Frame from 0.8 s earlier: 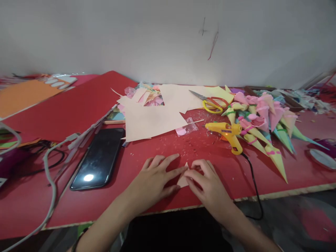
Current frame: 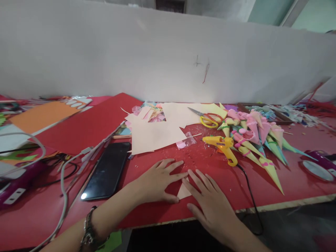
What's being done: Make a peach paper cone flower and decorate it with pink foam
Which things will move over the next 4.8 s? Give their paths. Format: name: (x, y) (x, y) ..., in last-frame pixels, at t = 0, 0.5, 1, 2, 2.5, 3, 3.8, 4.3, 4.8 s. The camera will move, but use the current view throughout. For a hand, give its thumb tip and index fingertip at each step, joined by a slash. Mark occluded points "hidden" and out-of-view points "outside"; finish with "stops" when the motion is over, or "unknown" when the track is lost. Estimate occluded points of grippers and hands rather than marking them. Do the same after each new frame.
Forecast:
small folded peach paper triangle: (184, 190) (185, 188) (173, 171) (158, 178) (157, 155) (152, 157) stops
peach paper sheet: hidden hidden hidden (180, 111) (188, 179) (185, 177) (182, 176) stops
left hand: (176, 203)/(190, 174) (176, 202)/(191, 176) (164, 184)/(176, 174) (152, 190)/(162, 173) (157, 179)/(171, 165) (178, 206)/(179, 169) (179, 191)/(177, 162) (180, 196)/(176, 164) (180, 196)/(177, 165)
right hand: (189, 205)/(183, 180) (198, 224)/(186, 198) (182, 127)/(179, 122) (182, 107)/(183, 104) (202, 189)/(198, 192) (195, 181)/(194, 185) (180, 168)/(183, 170) (179, 166)/(185, 170) (180, 165)/(185, 170)

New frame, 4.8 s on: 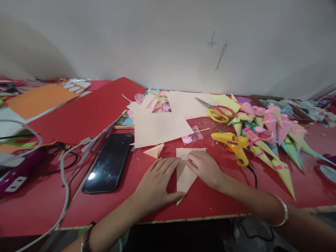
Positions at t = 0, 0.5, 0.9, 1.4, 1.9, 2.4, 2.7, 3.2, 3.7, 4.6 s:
peach paper sheet: (185, 173) (185, 170) (186, 170) (187, 171) (187, 171) (189, 166) (189, 167) (190, 168) (198, 165) (188, 184)
left hand: (184, 194)/(182, 161) (181, 196)/(176, 160) (183, 199)/(187, 170) (180, 199)/(190, 179) (177, 203)/(187, 175) (178, 204)/(187, 175) (177, 203)/(187, 174) (175, 203)/(187, 174) (190, 193)/(191, 167) (178, 185)/(186, 179)
right hand: (185, 161)/(190, 166) (185, 160)/(190, 166) (185, 161)/(190, 166) (186, 162)/(190, 166) (187, 163)/(189, 161) (194, 212)/(180, 200) (206, 184)/(198, 174) (210, 168)/(207, 158) (207, 166)/(202, 165) (204, 184)/(192, 180)

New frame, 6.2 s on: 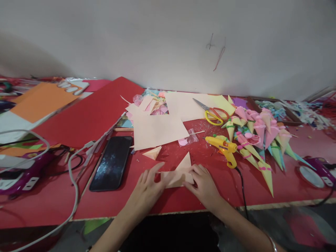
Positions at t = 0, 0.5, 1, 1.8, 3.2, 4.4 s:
peach paper sheet: (180, 174) (178, 175) (178, 175) (178, 175) (195, 175) (193, 176)
left hand: (161, 182)/(172, 171) (153, 196)/(168, 187) (144, 197)/(165, 189) (140, 198)/(163, 191) (183, 179)/(183, 165) (185, 175)/(187, 160)
right hand: (184, 181)/(188, 181) (185, 181)/(180, 171) (193, 189)/(178, 188) (193, 184)/(184, 177) (196, 158)/(193, 158) (200, 166)/(196, 163)

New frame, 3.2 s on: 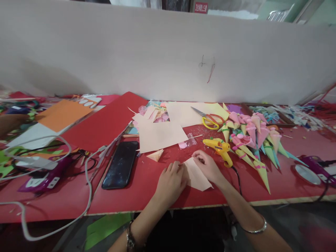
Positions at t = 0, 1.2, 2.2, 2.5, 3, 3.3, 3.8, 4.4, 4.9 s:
peach paper sheet: (194, 174) (193, 176) (190, 178) (190, 178) (190, 177) (186, 177) (181, 173) (179, 172) (183, 182)
peach paper strip: hidden hidden (203, 172) (209, 176) (217, 179) (192, 155) (144, 109) (150, 115) (150, 115)
left hand: (184, 179)/(184, 166) (186, 175)/(187, 161) (186, 175)/(187, 161) (186, 175)/(187, 162) (187, 174)/(187, 162) (185, 161)/(184, 168) (144, 115)/(143, 115) (162, 171)/(180, 167) (174, 184)/(182, 181)
right hand: (194, 158)/(192, 158) (199, 166)/(196, 164) (207, 175)/(200, 173) (213, 178)/(205, 177) (220, 181)/(213, 176) (194, 164)/(189, 158) (185, 179)/(187, 161) (192, 173)/(184, 175) (196, 177)/(189, 181)

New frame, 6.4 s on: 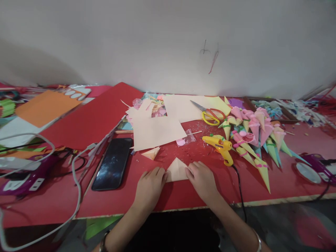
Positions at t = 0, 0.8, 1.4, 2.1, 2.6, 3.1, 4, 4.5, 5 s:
peach paper sheet: (176, 172) (177, 171) (177, 171) (179, 168) (177, 171) (178, 171) (180, 170) (182, 162) (175, 182)
left hand: (164, 173)/(162, 179) (164, 172)/(162, 176) (162, 180)/(172, 169) (160, 179)/(173, 167) (158, 181)/(173, 167) (159, 180)/(173, 167) (170, 188)/(175, 165) (178, 172)/(185, 164) (177, 167)/(174, 173)
right hand: (187, 168)/(190, 175) (187, 165)/(189, 172) (188, 165)/(189, 171) (171, 188)/(164, 182) (189, 185)/(179, 180) (208, 180)/(195, 177) (190, 175)/(184, 164) (188, 164)/(182, 156) (183, 170)/(185, 177)

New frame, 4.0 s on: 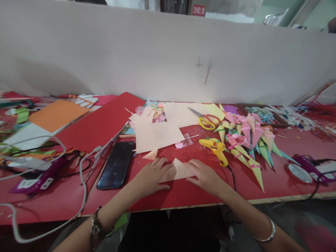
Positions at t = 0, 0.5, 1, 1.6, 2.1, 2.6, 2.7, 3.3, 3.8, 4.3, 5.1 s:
peach paper sheet: (178, 171) (180, 162) (173, 178) (178, 177) (182, 181) (181, 199) (181, 197) (180, 178) (177, 165) (174, 145) (171, 146)
left hand: (169, 187)/(174, 166) (176, 172)/(183, 164) (175, 165)/(172, 171) (169, 165)/(168, 172) (161, 169)/(163, 166) (177, 190)/(168, 198) (174, 193)/(166, 200) (168, 183)/(167, 195) (180, 183)/(172, 159) (156, 140)/(161, 145) (170, 150)/(168, 160)
right hand: (188, 176)/(183, 165) (186, 164)/(180, 156) (180, 167)/(182, 174) (185, 164)/(199, 175) (196, 165)/(205, 179) (186, 189)/(188, 195) (192, 186)/(194, 193) (194, 186)/(188, 181) (180, 176)/(179, 160) (186, 148)/(182, 135) (180, 151)/(179, 153)

